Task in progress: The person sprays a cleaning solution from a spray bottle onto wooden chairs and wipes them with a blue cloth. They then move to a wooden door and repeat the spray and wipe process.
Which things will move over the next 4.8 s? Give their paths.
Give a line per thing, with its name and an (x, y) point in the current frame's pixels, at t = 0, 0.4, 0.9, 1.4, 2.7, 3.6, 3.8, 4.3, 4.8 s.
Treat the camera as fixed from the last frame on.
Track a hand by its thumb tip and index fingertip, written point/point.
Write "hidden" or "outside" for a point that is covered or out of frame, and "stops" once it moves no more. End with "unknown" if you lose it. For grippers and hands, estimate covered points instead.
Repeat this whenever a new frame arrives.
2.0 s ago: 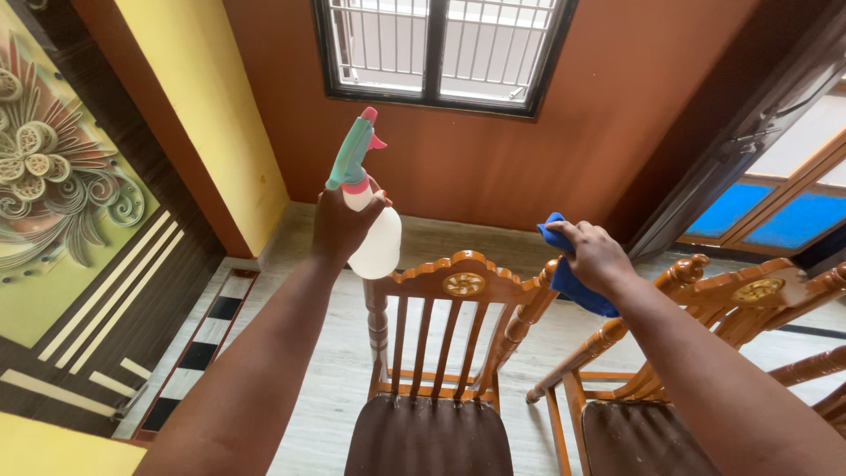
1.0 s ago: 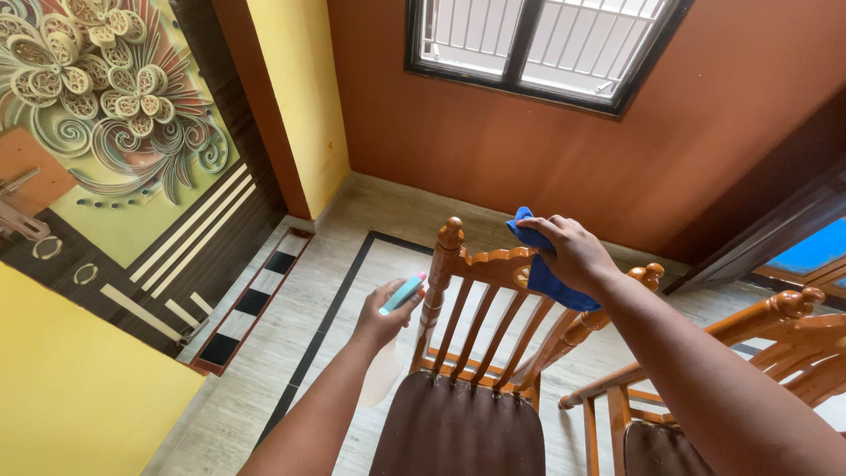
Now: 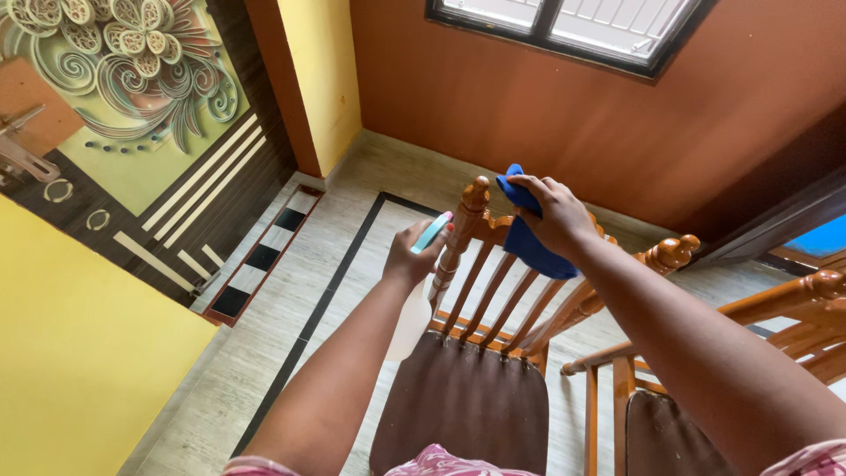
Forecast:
white spray bottle with teal and pink trigger: (414, 299) (389, 320) (369, 336) (375, 313) (664, 404) outside outside outside outside
blue cloth: (529, 231) (471, 208) (460, 216) (476, 211) (829, 435) outside outside outside outside
left hand: (448, 227)/(444, 233) (417, 245)/(417, 253) (392, 265)/(393, 275) (401, 243)/(397, 259) (779, 370)/(753, 315) outside outside outside outside
right hand: (518, 210)/(513, 177) (457, 216)/(448, 182) (458, 184)/(475, 176) (482, 198)/(471, 162) outside/(809, 349) outside outside outside outside

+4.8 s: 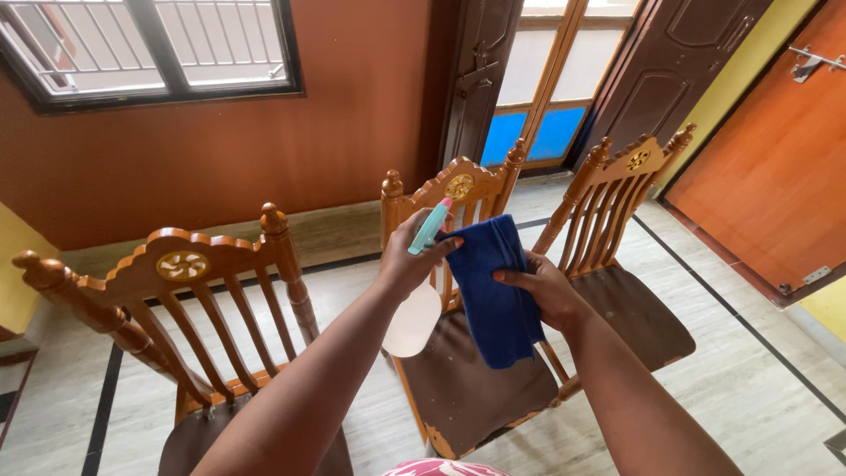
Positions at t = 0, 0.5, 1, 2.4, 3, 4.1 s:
white spray bottle with teal and pink trigger: (416, 296) (428, 281) (487, 258) (416, 261) (403, 269) (440, 275)
blue cloth: (493, 290) (493, 247) (529, 222) (511, 213) (529, 180) (512, 166)
left hand: (461, 241)/(449, 217) (454, 217)/(457, 211) (505, 193)/(506, 186) (417, 202)/(418, 198) (399, 213)/(398, 211) (423, 220)/(416, 218)
right hand: (498, 274)/(489, 260) (500, 232)/(496, 221) (527, 212)/(515, 200) (498, 203)/(493, 193) (518, 168)/(517, 153) (505, 161)/(499, 149)

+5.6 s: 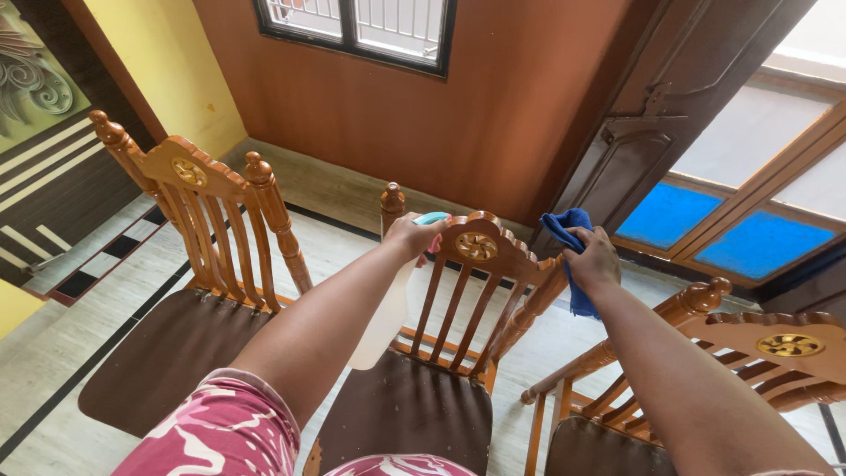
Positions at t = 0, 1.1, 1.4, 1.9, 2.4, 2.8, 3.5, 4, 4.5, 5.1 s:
white spray bottle with teal and pink trigger: (391, 301) (427, 320) (437, 335) (418, 332) (361, 312) (362, 246) (378, 140) (385, 142) stops
blue cloth: (572, 255) (571, 258) (572, 257) (572, 254) (571, 258) (572, 257) (571, 258) (514, 222) (475, 234) (488, 235)
left hand: (451, 220)/(435, 241) (496, 241)/(479, 247) (513, 261)/(494, 273) (466, 244)/(455, 246) (387, 217)/(384, 235) (372, 145)/(377, 152) (377, 31)/(380, 48) (396, 88)/(388, 93) (393, 90)/(385, 98) (390, 88)/(385, 102)
right hand: (565, 251)/(566, 232) (565, 253)/(564, 235) (565, 254)/(564, 234) (565, 254)/(565, 232) (563, 254)/(565, 235) (565, 254)/(565, 234) (564, 258)/(564, 238) (515, 223)/(510, 198) (472, 235)/(460, 215) (491, 228)/(485, 209)

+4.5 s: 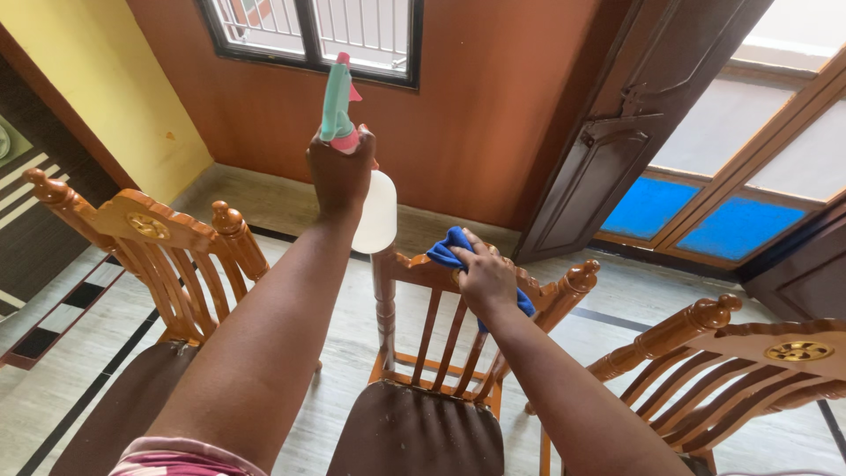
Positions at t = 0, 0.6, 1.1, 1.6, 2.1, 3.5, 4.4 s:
blue cloth: (469, 267) (484, 267) (506, 284) (529, 300) (551, 305) (579, 320) (565, 302)
right hand: (466, 269)/(451, 248) (487, 260)/(478, 239) (505, 258)/(506, 242) (526, 282)/(526, 262) (549, 306)/(546, 283) (581, 297)/(610, 269) (564, 311)/(560, 271)

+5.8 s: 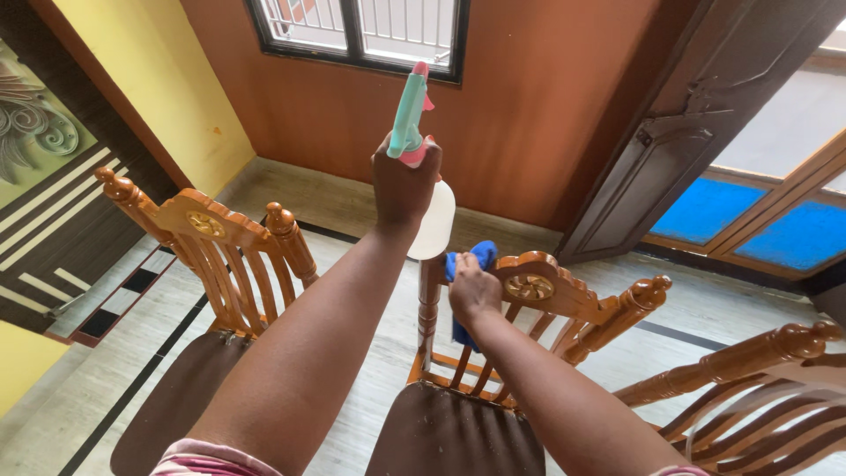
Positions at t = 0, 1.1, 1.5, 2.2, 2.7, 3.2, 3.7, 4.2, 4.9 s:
white spray bottle with teal and pink trigger: (426, 192) (370, 209) (324, 252) (288, 266) (309, 269) (388, 301) (522, 378) (670, 475) (684, 461)
blue cloth: (465, 287) (469, 249) (445, 258) (468, 287) (422, 339) (542, 390) outside outside outside
left hand: (431, 139)/(426, 147) (375, 166)/(370, 178) (330, 209)/(325, 222) (296, 224)/(290, 234) (314, 220)/(308, 226) (417, 255)/(411, 237) (570, 337)/(569, 302) (772, 447)/(718, 390) (769, 439)/(751, 382)
right hand: (460, 273)/(463, 252) (448, 241)/(440, 215) (433, 253)/(430, 235) (467, 250)/(483, 228) (415, 312)/(424, 281) (552, 354)/(558, 337) (738, 454)/(739, 434) outside outside

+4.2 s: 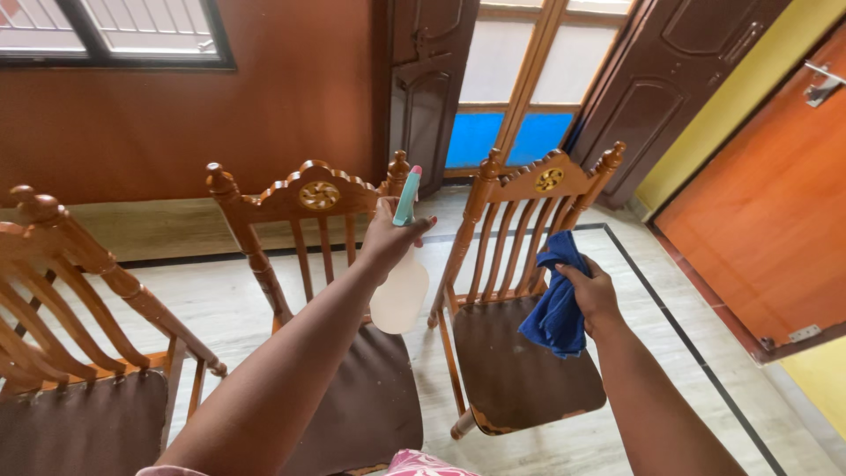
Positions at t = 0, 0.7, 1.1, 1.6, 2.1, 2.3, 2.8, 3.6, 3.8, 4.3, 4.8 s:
white spray bottle with teal and pink trigger: (399, 268) (414, 262) (451, 255) (517, 250) (511, 255) (508, 247) (516, 233) (538, 236) (536, 236) (549, 234) (549, 239)
blue cloth: (556, 299) (579, 299) (613, 277) (660, 266) (640, 263) (637, 257) (633, 234) (612, 166) stops
left hand: (434, 221)/(411, 206) (445, 224)/(435, 200) (478, 203)/(463, 180) (542, 178)/(521, 179) (525, 186)/(516, 182) (527, 186)/(518, 183) (531, 166)/(517, 167) (543, 167)/(519, 163) (539, 168)/(524, 177) (562, 156)/(550, 172) (564, 161)/(549, 175)
right hand: (560, 265)/(561, 258) (591, 269)/(586, 273) (626, 246)/(619, 249) (673, 236)/(661, 243) (645, 235)/(640, 238) (645, 231)/(638, 232) (641, 208)/(637, 209) (603, 143)/(597, 136) (595, 148)/(596, 145) (603, 158)/(601, 151) (604, 156)/(601, 151)

